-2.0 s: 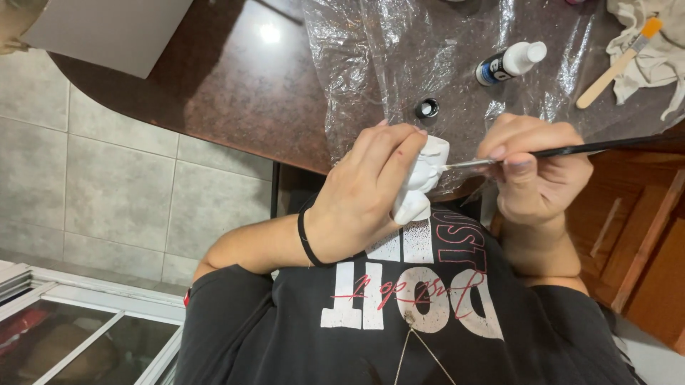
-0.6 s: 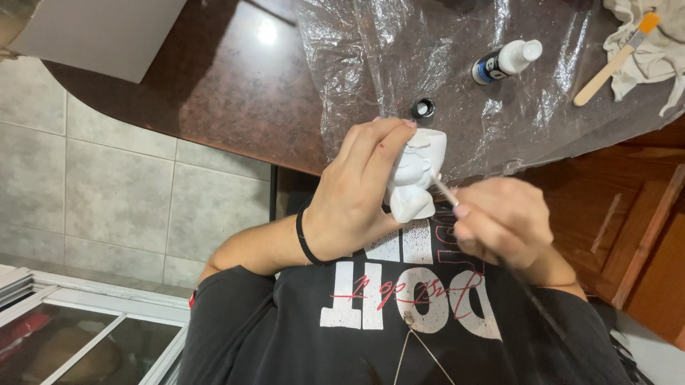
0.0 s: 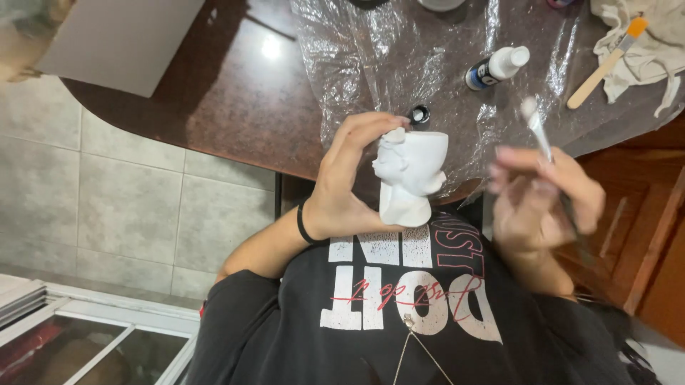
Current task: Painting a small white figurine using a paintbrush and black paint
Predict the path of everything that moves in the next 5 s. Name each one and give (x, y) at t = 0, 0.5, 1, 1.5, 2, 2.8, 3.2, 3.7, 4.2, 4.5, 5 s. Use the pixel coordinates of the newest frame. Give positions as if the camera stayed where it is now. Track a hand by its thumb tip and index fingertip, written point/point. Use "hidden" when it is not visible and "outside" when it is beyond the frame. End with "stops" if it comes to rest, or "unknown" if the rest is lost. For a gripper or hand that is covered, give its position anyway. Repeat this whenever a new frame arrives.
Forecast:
white head-shaped figurine: (410, 175) (416, 167) (420, 140) (367, 139) (353, 135) (389, 159) (390, 158) (387, 160) (416, 180) stops
thin black-handled paintbrush: (561, 192) (483, 192) (480, 176) (560, 156) (628, 151) (629, 60) (621, 57) (566, 202) (553, 144) (541, 152) (547, 163)
left hand: (424, 221)/(396, 126) (434, 201)/(392, 145) (433, 157)/(414, 104) (381, 194)/(351, 99) (344, 177)/(359, 109) (395, 208)/(380, 119) (395, 208)/(380, 119) (385, 214)/(381, 119) (415, 225)/(402, 132) stops
right hand: (536, 178)/(513, 165) (456, 176)/(431, 144) (452, 156)/(442, 129) (533, 140)/(528, 117) (606, 139)/(589, 131) (603, 54)/(573, 62) (598, 52)/(570, 61) (549, 191)/(533, 181) (520, 156)/(499, 156) (487, 165)/(474, 166) (492, 172)/(473, 177)

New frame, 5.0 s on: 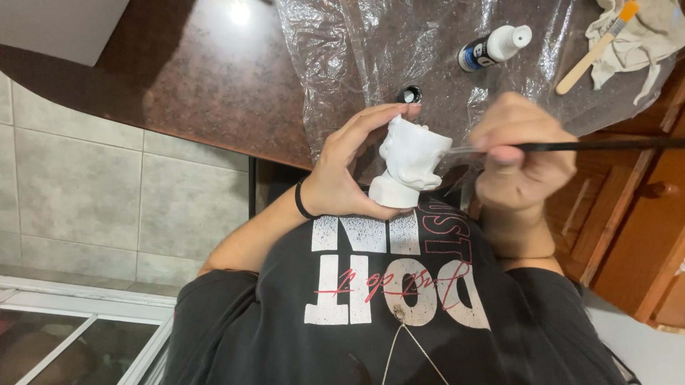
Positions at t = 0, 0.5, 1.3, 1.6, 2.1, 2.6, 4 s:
thin black-handled paintbrush: (557, 147) (567, 144) (566, 158) (566, 161) (557, 119) (560, 125) (585, 184)
right hand: (497, 156)/(473, 161) (512, 154)/(490, 151) (502, 161)/(479, 163) (506, 159)/(485, 158) (506, 133)/(498, 134) (513, 129)/(501, 133) (549, 163)/(554, 161)

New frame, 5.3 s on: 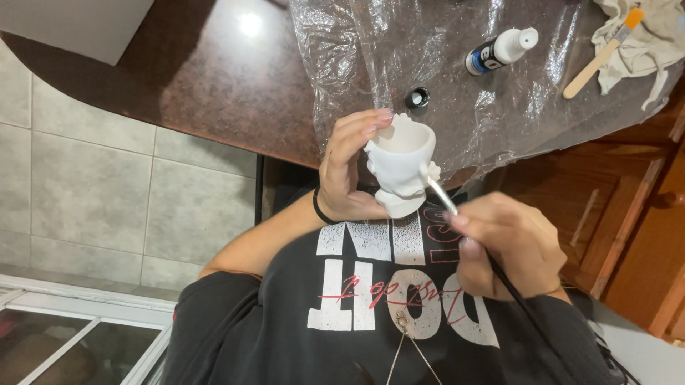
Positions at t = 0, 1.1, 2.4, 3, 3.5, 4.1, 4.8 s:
white head-shaped figurine: (401, 166) (402, 161) (474, 111) outside outside outside outside
thin black-handled paintbrush: (495, 265) (482, 270) outside hidden hidden outside outside
left hand: (409, 213)/(371, 132) (415, 205)/(373, 131) (465, 192)/(462, 1) (546, 108)/outside (553, 56)/outside (536, 62)/outside (527, 80)/outside
right hand: (473, 231)/(454, 223) (459, 233)/(442, 230) outside unknown

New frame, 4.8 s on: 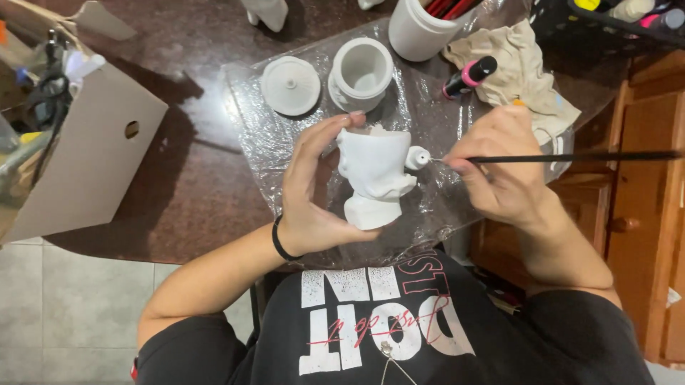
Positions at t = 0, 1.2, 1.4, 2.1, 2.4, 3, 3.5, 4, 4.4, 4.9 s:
white head-shaped figurine: (375, 176) (361, 178) (349, 169) (353, 168) (352, 168) (353, 166) (347, 168) stops
thin black-handled paintbrush: (541, 158) (574, 57) (507, 111) (484, 126) (490, 157) (486, 139) (472, 106) (510, 95) (483, 59) (479, 80)
left hand: (393, 221)/(345, 122) (383, 223)/(326, 122) (372, 226)/(310, 111) (377, 223)/(314, 113) (377, 222)/(314, 111) (376, 220)/(312, 112) (369, 222)/(304, 112) (366, 223)/(300, 114) (368, 225)/(300, 114) (368, 230)/(301, 115)
right hand: (456, 162)/(450, 162) (555, 72)/(501, 106) (443, 141)/(418, 163) (383, 168)/(381, 174) (382, 185)/(378, 189) (390, 175)/(382, 177) (386, 142)/(378, 152) (445, 127)/(436, 93) (372, 114)/(391, 111) (388, 122)/(401, 103)

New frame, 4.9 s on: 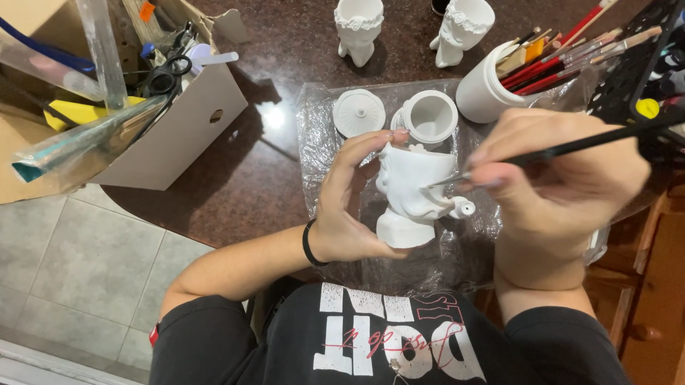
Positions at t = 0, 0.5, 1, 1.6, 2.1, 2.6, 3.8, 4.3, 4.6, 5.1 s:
thin black-handled paintbrush: (567, 149) (568, 230) (561, 226) (556, 227) (559, 228) (551, 244) (577, 148) (554, 164) (555, 166) (579, 128)
left hand: (417, 255)/(386, 140) (418, 248)/(385, 136) (416, 252)/(384, 139) (420, 250)/(388, 144) (419, 254)/(386, 143) (419, 253)/(387, 143) (428, 247)/(388, 147) (426, 241)/(384, 143) (425, 246)/(383, 144) (422, 244)/(381, 140)
right hand: (480, 164)/(485, 151) (502, 228)/(476, 197) (488, 226)/(467, 198) (480, 223)/(463, 197) (477, 221)/(463, 197) (461, 234)/(454, 210) (505, 137)/(496, 150) (476, 163)/(470, 177) (481, 157)/(476, 170) (518, 117)/(503, 147)

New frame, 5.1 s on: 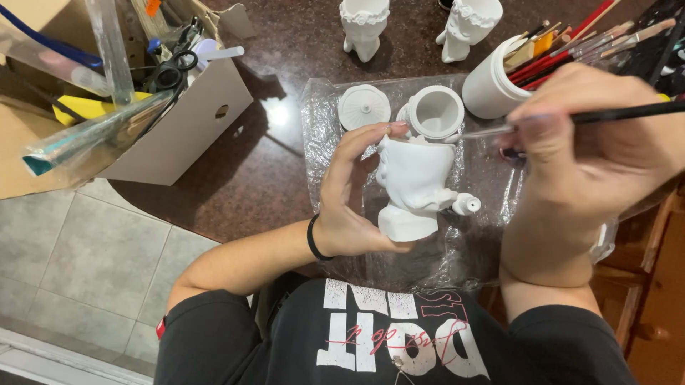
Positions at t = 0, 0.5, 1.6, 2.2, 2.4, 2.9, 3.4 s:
white head-shaped figurine: (413, 188) (413, 188) (423, 194) (428, 197) (429, 197) (420, 201) (396, 202)
thin black-handled paintbrush: (589, 117) (561, 157) (595, 153) (588, 187) (600, 169) (611, 134) (641, 148)
left hand: (427, 238)/(386, 132) (423, 241)/(384, 133) (432, 247)/(398, 151) (429, 248)/(404, 157) (428, 251)/(406, 157) (424, 254)/(388, 143) (410, 255)/(370, 164)
right hand: (525, 106)/(511, 137) (476, 158)/(470, 172) (524, 142)/(512, 152) (498, 173)/(492, 183) (505, 158)/(498, 170) (608, 114)/(570, 134) (634, 191)/(608, 176)

